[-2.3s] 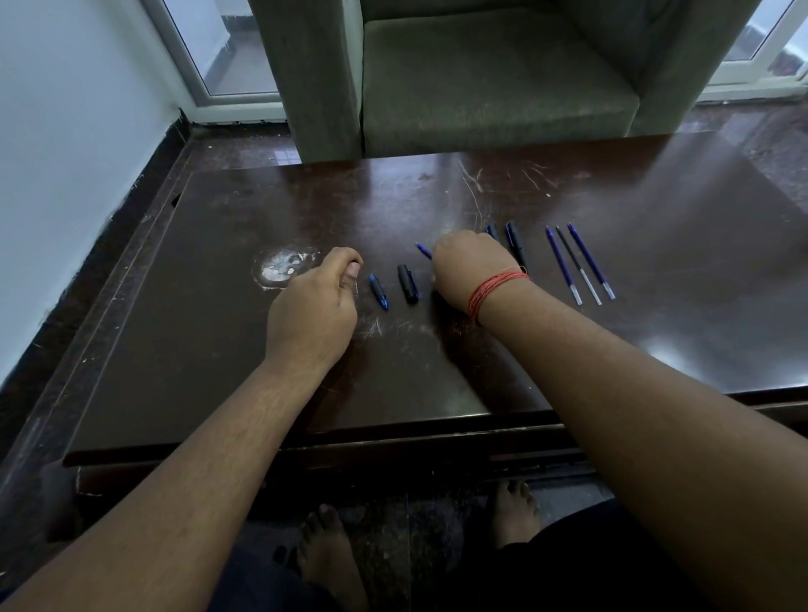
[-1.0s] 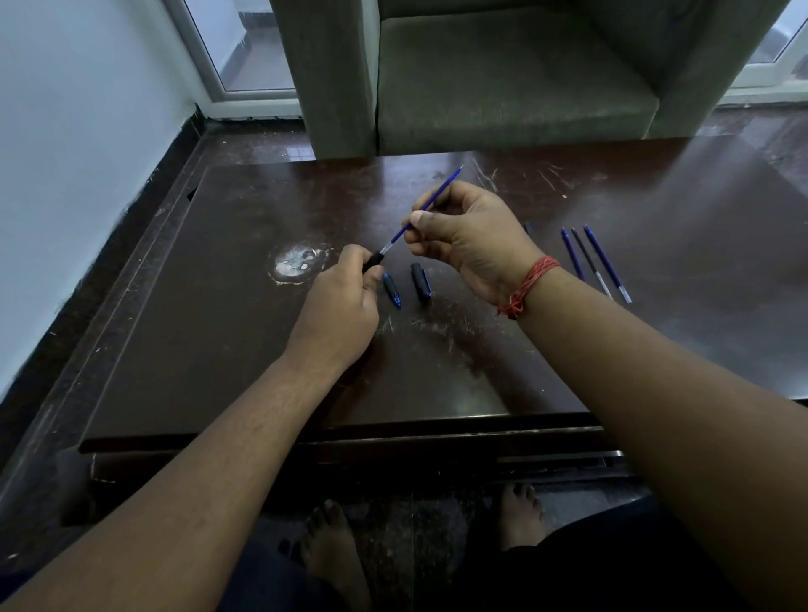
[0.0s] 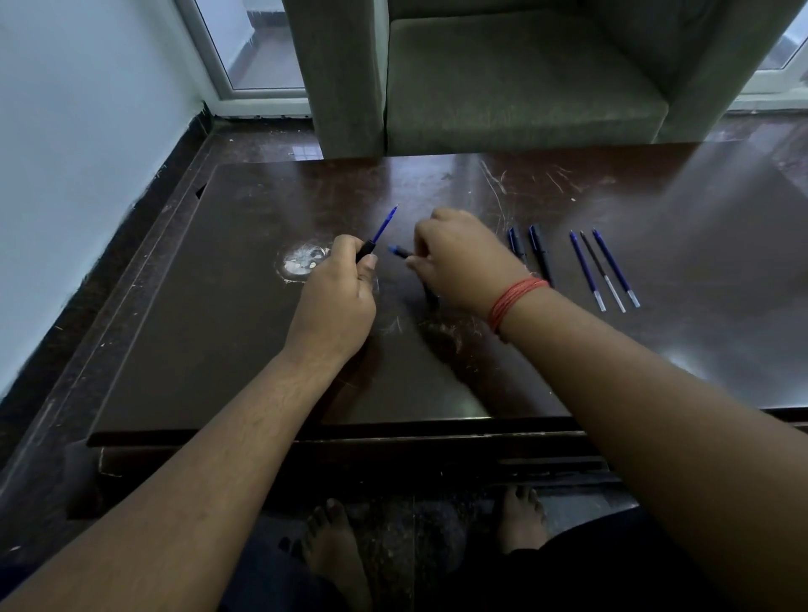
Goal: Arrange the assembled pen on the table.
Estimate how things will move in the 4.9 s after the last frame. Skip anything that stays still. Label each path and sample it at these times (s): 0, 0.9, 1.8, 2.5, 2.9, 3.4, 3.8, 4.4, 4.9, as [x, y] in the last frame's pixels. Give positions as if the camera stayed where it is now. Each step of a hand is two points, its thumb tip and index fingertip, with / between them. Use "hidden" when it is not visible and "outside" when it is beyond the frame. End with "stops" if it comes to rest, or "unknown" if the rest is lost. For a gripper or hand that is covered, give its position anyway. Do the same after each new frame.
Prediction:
black pen barrel: [365, 250] [384, 261] [389, 263] [392, 266] stops
blue ink refill: [384, 226] [405, 244] hidden hidden hidden hidden hidden hidden hidden
black and blue pen tip section: [403, 254] [443, 214] [412, 245] [412, 253] [412, 253] [416, 252] [415, 253] [412, 261] [412, 261]
left hand: [368, 252]/[368, 264] [384, 266]/[384, 276] [391, 266]/[390, 274] [396, 269]/[390, 279] [394, 269]/[391, 278] [396, 269]/[392, 281] [395, 271]/[391, 282] [398, 274]/[394, 286] [393, 274]/[387, 285]
right hand: [406, 254]/[417, 249] [458, 205]/[452, 204] [424, 239]/[414, 232] [422, 233]/[418, 231] [417, 233]/[423, 240] [421, 249]/[416, 238] [422, 247]/[417, 237] [418, 245]/[425, 254] [415, 238]/[434, 261]

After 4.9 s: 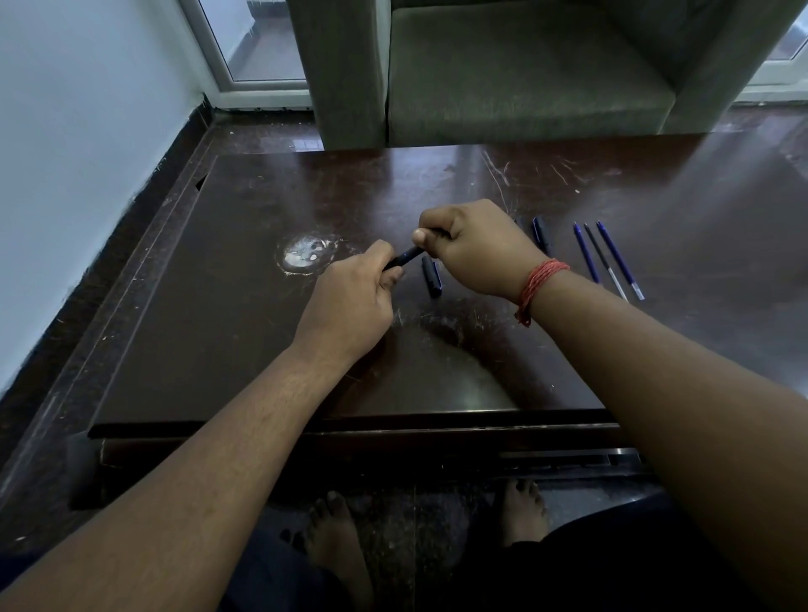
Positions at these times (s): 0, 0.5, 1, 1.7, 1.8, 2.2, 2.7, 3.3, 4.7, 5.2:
black pen barrel: [393, 262] [376, 255] [373, 256] [379, 260] [381, 260] [387, 263] [387, 261] [390, 252] [506, 293] [506, 290]
black and blue pen tip section: [413, 252] [403, 236] [399, 237] [406, 241] [409, 241] hidden hidden hidden hidden hidden
black pen cap with blue clip: [432, 278] [432, 278] [435, 262] [445, 218] [441, 222] [422, 236] [417, 234] [414, 215] [492, 238] [495, 237]
left hand: [394, 265]/[387, 277] [380, 259]/[372, 267] [376, 257]/[369, 266] [384, 261]/[376, 269] [385, 263]/[378, 269] [392, 265]/[388, 273] [386, 267]/[380, 276] [395, 254]/[391, 269] [401, 260]/[394, 266] [402, 262]/[394, 263]
right hand: [416, 229]/[435, 253] [418, 233]/[451, 237] [434, 263]/[452, 259] [457, 208]/[451, 214] [454, 211]/[447, 217] [430, 224]/[430, 217] [414, 225]/[432, 219] [395, 233]/[414, 213] [505, 239]/[507, 229] [489, 225]/[514, 224]

